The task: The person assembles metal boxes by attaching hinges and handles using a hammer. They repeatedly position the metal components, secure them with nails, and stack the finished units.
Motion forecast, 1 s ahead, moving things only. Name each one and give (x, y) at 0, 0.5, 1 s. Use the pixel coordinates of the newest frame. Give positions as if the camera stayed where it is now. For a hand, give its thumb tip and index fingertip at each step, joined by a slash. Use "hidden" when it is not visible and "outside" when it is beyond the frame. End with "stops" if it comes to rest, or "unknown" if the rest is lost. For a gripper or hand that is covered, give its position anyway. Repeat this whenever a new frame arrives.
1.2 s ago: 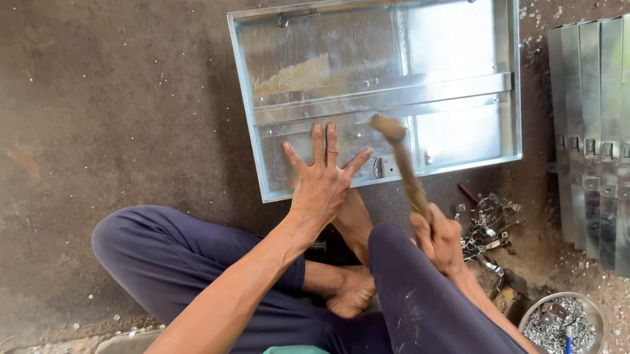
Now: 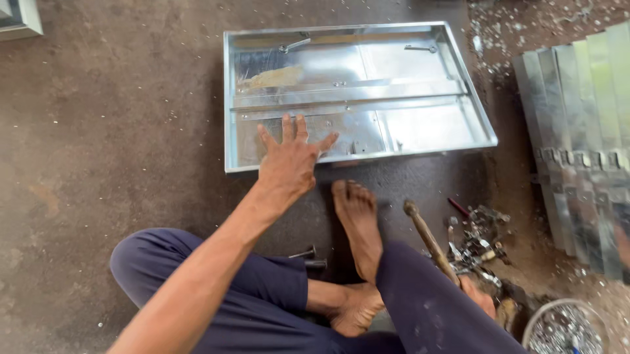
shiny rectangular metal box: (351, 94) (295, 92) (295, 92)
wooden-handled hammer: (433, 246) (408, 252) (408, 252)
left hand: (308, 174)/(334, 135) (270, 190)/(288, 184) (273, 216)/(299, 198)
right hand: (432, 275)/(432, 274) (485, 221)/(485, 213) (476, 213)/(479, 212)

